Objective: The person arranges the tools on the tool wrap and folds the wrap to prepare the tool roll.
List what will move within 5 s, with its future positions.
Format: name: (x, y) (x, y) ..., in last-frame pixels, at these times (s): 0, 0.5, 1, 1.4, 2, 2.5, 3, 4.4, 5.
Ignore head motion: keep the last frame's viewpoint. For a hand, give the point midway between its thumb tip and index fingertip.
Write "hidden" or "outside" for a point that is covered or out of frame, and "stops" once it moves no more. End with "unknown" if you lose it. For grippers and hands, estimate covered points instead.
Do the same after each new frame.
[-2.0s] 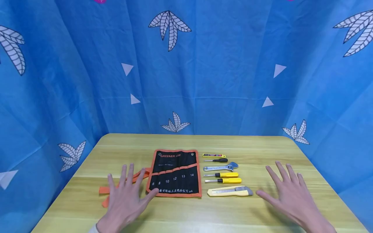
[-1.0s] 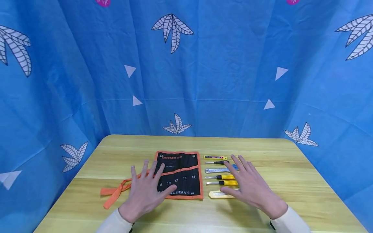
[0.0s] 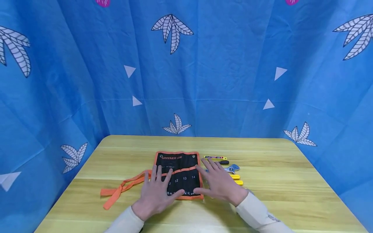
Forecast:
black tool wrap with orange trim: (178, 175) (178, 175) (177, 175) (174, 175) (168, 174) stops
left hand: (179, 178) (177, 181) (175, 184) (170, 183) (163, 177) (164, 177) (172, 183) (167, 184) (167, 186)
right hand: (196, 176) (190, 175) (189, 176) (186, 179) (180, 186) (179, 181) (179, 175) stops

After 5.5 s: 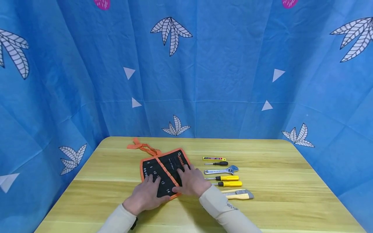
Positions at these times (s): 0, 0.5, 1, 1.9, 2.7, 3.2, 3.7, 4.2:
black tool wrap with orange trim: (166, 173) (167, 173) (169, 175) (173, 177) stops
right hand: (177, 178) (177, 178) (177, 179) (176, 185) (183, 182) (199, 184) (210, 188) (225, 191)

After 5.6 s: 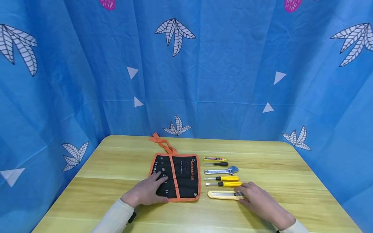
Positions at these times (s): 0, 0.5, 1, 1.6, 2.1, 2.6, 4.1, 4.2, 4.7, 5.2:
pale yellow utility knife: (230, 195) (226, 194) (220, 191) (214, 191) (208, 191) (206, 192) (198, 194) (198, 194) (196, 194) (193, 194)
right hand: (236, 195) (233, 193) (227, 191) (221, 190) (216, 190) (213, 190) (207, 192) (206, 192) (203, 192) (202, 193)

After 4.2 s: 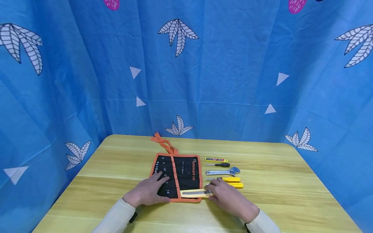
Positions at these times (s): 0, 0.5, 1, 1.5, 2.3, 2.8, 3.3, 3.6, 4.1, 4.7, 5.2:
pale yellow utility knife: (199, 194) (197, 194) (195, 194) (194, 193) (192, 193) (189, 193) (187, 193) (185, 193) stops
right hand: (207, 193) (205, 193) (203, 193) (202, 193) (200, 194) (198, 194) (195, 194) (193, 195) (191, 194) (188, 194) (185, 194)

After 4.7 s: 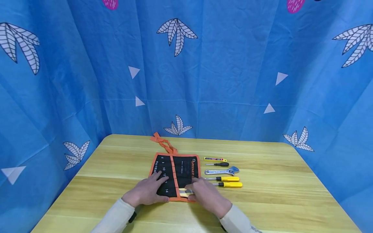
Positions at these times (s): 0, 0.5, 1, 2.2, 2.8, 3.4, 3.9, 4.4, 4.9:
right hand: (187, 194) (184, 194) (183, 194) (194, 193) (193, 193) (195, 194) (193, 193) (191, 192) (189, 192)

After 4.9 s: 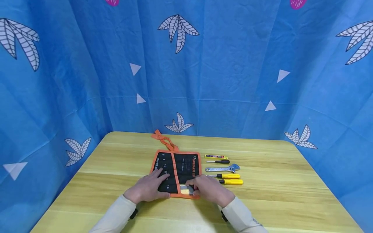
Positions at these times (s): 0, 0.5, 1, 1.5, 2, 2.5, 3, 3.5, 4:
right hand: (190, 189) (188, 189) (187, 188) (187, 188) (188, 188) (204, 178) (230, 180) (235, 182) (235, 184)

